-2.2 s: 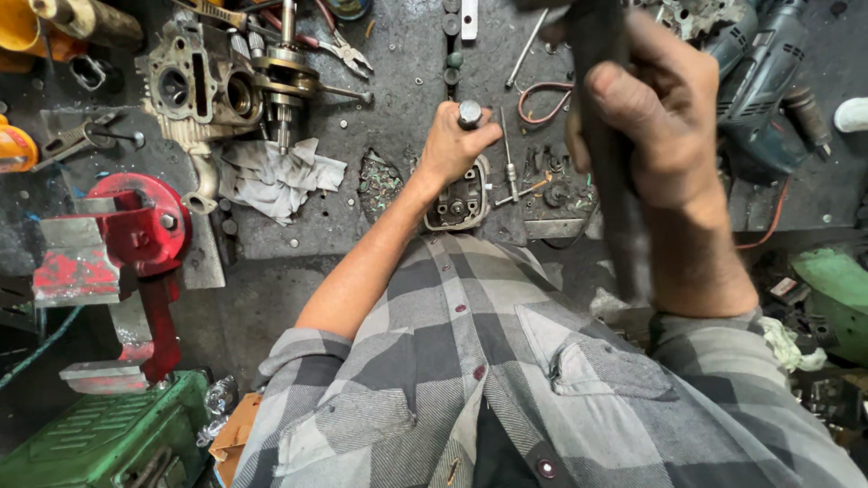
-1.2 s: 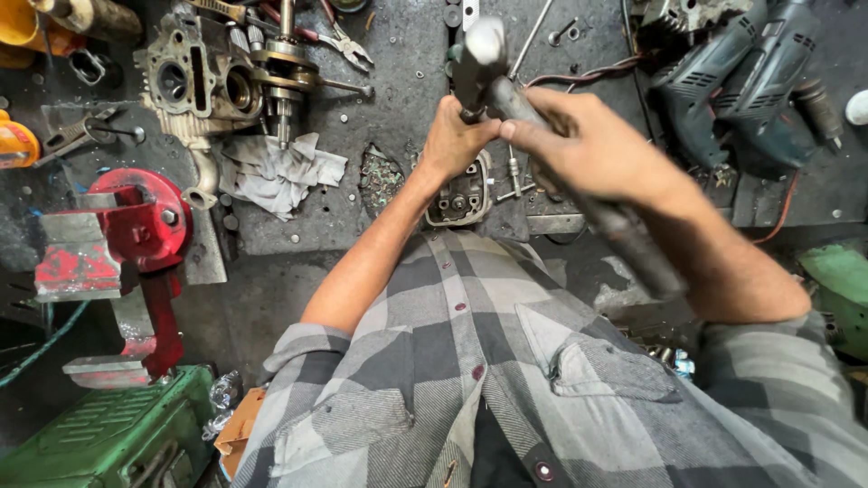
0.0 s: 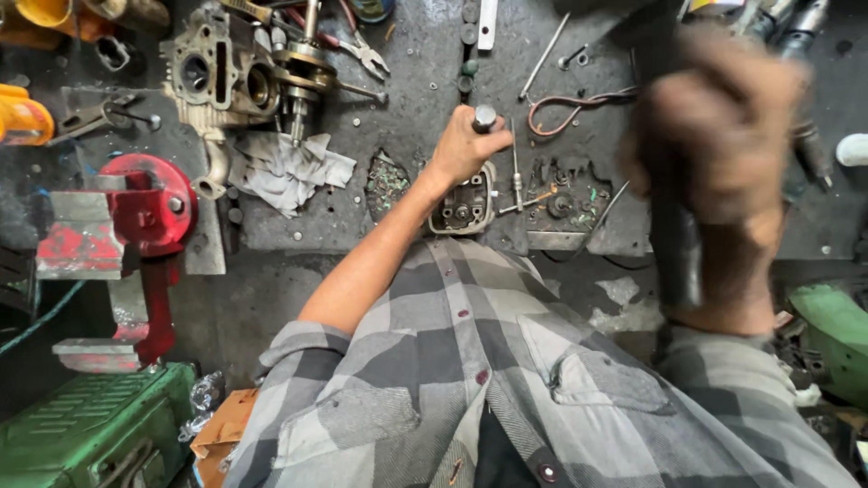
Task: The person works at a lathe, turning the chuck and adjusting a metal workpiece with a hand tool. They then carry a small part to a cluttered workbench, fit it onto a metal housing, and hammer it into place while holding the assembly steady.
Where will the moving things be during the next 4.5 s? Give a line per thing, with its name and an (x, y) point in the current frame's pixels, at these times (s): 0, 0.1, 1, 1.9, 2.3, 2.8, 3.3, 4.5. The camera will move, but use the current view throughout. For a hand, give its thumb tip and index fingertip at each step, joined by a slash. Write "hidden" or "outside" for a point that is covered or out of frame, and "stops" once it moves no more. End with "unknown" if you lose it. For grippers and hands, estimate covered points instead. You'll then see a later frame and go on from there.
steel-handled hammer: (671, 149) (756, 93) (749, 74) (589, 132) (586, 149) (540, 179) (616, 46) (562, 211)
knurled steel drift punch: (483, 121) (482, 119) (480, 121) (480, 121) (473, 121) (468, 128) (442, 127) (397, 97)
left hand: (511, 135)/(482, 145) (510, 134)/(480, 142) (509, 135)/(481, 145) (506, 137)/(480, 148) (499, 133)/(476, 146) (489, 136)/(486, 141) (472, 135)/(445, 152) (431, 79)/(410, 101)
right hand: (645, 98)/(620, 100) (785, 68)/(721, 53) (798, 129)/outside (542, 112)/(550, 89) (569, 114)/(555, 117) (506, 152)/(502, 148) (596, 58)/outside (549, 176)/(540, 186)

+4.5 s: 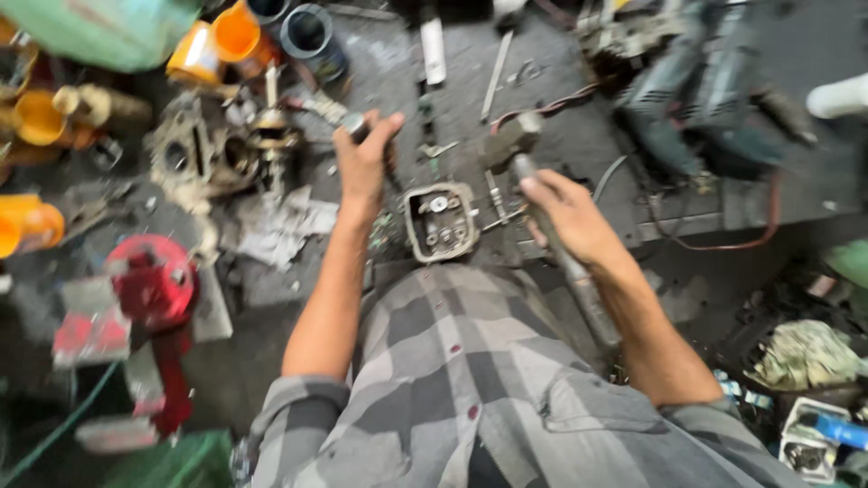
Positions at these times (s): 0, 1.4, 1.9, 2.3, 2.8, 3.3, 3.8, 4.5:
steel-handled hammer: (545, 217) (512, 177) (546, 122) (506, 185) (564, 204) (579, 217) (574, 156) (536, 163)
knurled steel drift punch: (366, 140) (443, 155) (443, 152) (446, 154) (394, 142) (349, 130) (361, 84) (387, 102)
left hand: (394, 118)/(379, 142) (472, 160)/(450, 170) (474, 163)/(447, 175) (480, 158)/(457, 167) (419, 111)/(412, 141) (353, 95)/(335, 95) (356, 77)/(332, 62) (393, 187)/(394, 174)
right hand: (524, 185)/(519, 196) (494, 174)/(503, 167) (548, 105)/(542, 74) (478, 172)/(475, 165) (549, 172)/(544, 173) (567, 184)/(562, 192) (574, 113)/(555, 113) (506, 59)/(530, 31)

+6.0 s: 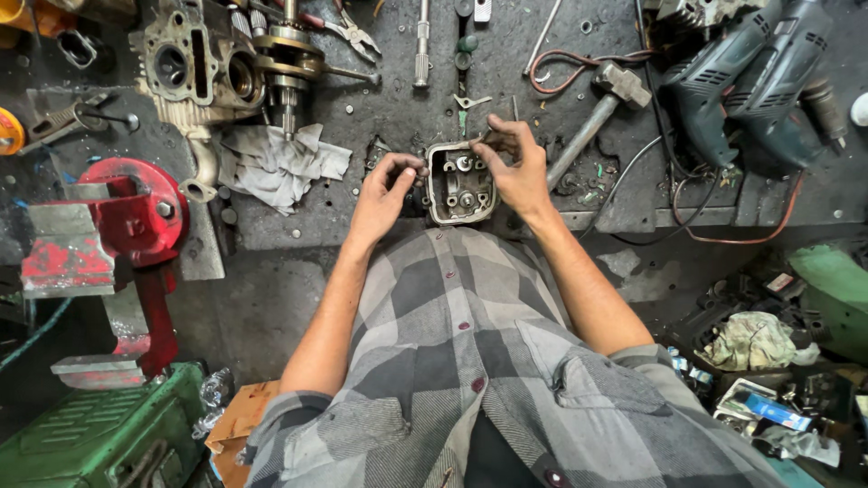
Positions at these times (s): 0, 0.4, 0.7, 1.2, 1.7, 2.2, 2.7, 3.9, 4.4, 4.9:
small square cylinder head: (460, 183) (460, 183) (460, 183) (461, 183) (472, 175) (449, 215) (428, 225) (432, 232) (432, 231) (430, 225)
engine valve: (480, 138) (468, 154) (465, 159) (500, 136) (542, 108) (471, 199) (438, 232) (448, 239) stops
left hand: (414, 168)/(421, 162) (419, 169)/(426, 164) (423, 173)/(424, 161) (448, 158)/(430, 124) (466, 160)/(446, 130) (430, 266)/(442, 258) (424, 258)/(425, 234) (433, 228)/(414, 207) stops
right hand: (473, 138)/(487, 108) (474, 159)/(466, 137) (468, 168)/(467, 153) (488, 112)/(492, 101) (566, 96)/(590, 77) (476, 184)/(489, 175) (441, 224)/(447, 220) (436, 216)/(441, 219) (449, 242)/(426, 226) (439, 247)/(420, 226)

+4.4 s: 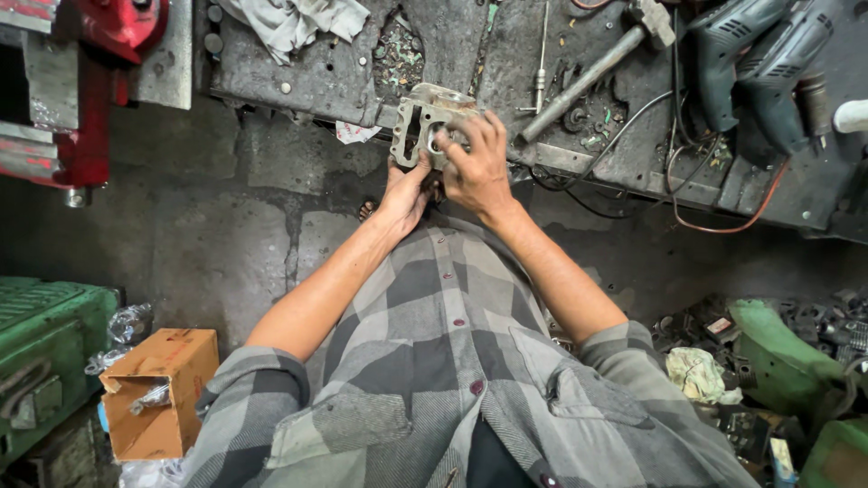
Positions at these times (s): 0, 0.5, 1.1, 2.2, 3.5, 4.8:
small square cylinder head: (431, 131) (429, 129) (432, 128) (426, 130) (446, 112) (467, 139)
left hand: (431, 132)/(416, 122) (432, 138)/(417, 126) (429, 135)/(419, 116) (421, 148)/(421, 133) (420, 134)/(403, 122) (431, 177)/(427, 152)
right hand: (445, 153)/(428, 121) (433, 159)/(420, 122) (430, 160)/(421, 127) (407, 148)/(401, 127) outside (491, 185)/(500, 179)

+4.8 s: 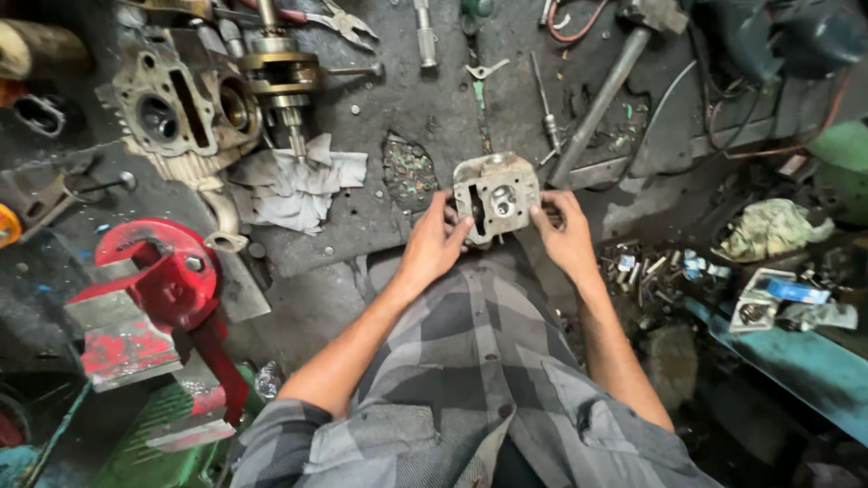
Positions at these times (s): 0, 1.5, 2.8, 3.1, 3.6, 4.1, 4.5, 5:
grey cloth rag: (298, 187) (298, 187) (294, 243) (268, 251) (294, 304) (294, 304) (294, 304) hidden
plain steel punch: hidden hidden hidden hidden hidden (289, 129) (382, 205) (547, 178)
finned cylinder head with intake pipe: (183, 108) (183, 108) (183, 108) (183, 108) (187, 101) (168, 87) (175, 87) (189, 129)
left hand: (470, 223)/(455, 196) (373, 182)/(340, 173) (333, 214)/(312, 191) (320, 209)/(300, 188) (225, 181)/(246, 149) (198, 146)/(214, 129) (209, 172)/(207, 154) (308, 217)/(262, 193)
right hand: (528, 204)/(533, 192) (534, 135)/(546, 111) (364, 198)/(356, 179) (291, 137)/(289, 121) (284, 107)/(297, 106) (334, 175)/(316, 176) (382, 208)/(381, 193) (591, 256)/(610, 195)

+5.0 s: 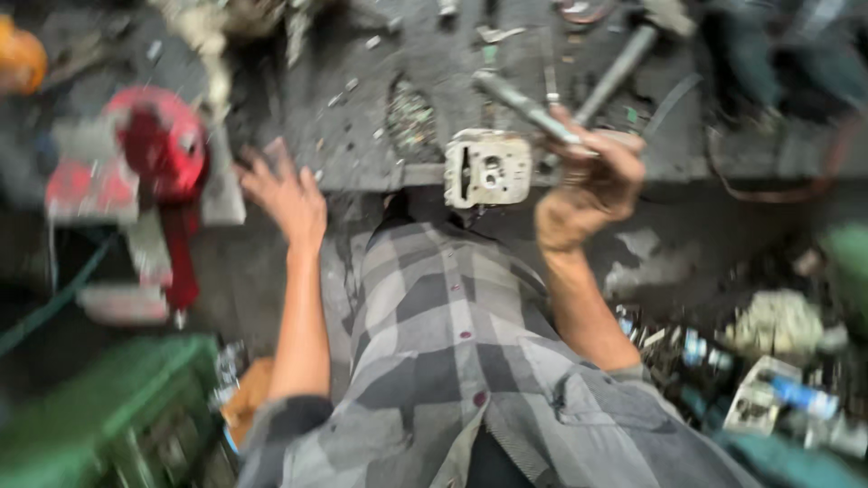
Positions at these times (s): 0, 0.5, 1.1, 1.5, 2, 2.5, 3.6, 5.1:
steel-handled hammer: (621, 68) (621, 68) (621, 68) (621, 68) (621, 68) (621, 68) (634, 84) (587, 198)
plain steel punch: (529, 111) (528, 223) (403, 169) (412, 192) (412, 183) (458, 175) (484, 177) (498, 169)
left hand: (308, 160)/(271, 122) (409, 185)/(422, 164) (405, 154)/(403, 162) (441, 201)/(418, 192) (440, 191)/(413, 186) (494, 177)/(473, 189) (514, 176)/(508, 174) (516, 180)/(510, 169)
right hand: (560, 196)/(589, 143) (530, 230)/(518, 236) (524, 175)/(526, 169) (505, 201)/(512, 198) (506, 202)/(516, 200) (510, 206)/(518, 202) (625, 16)/outside (578, 164)/(573, 194)

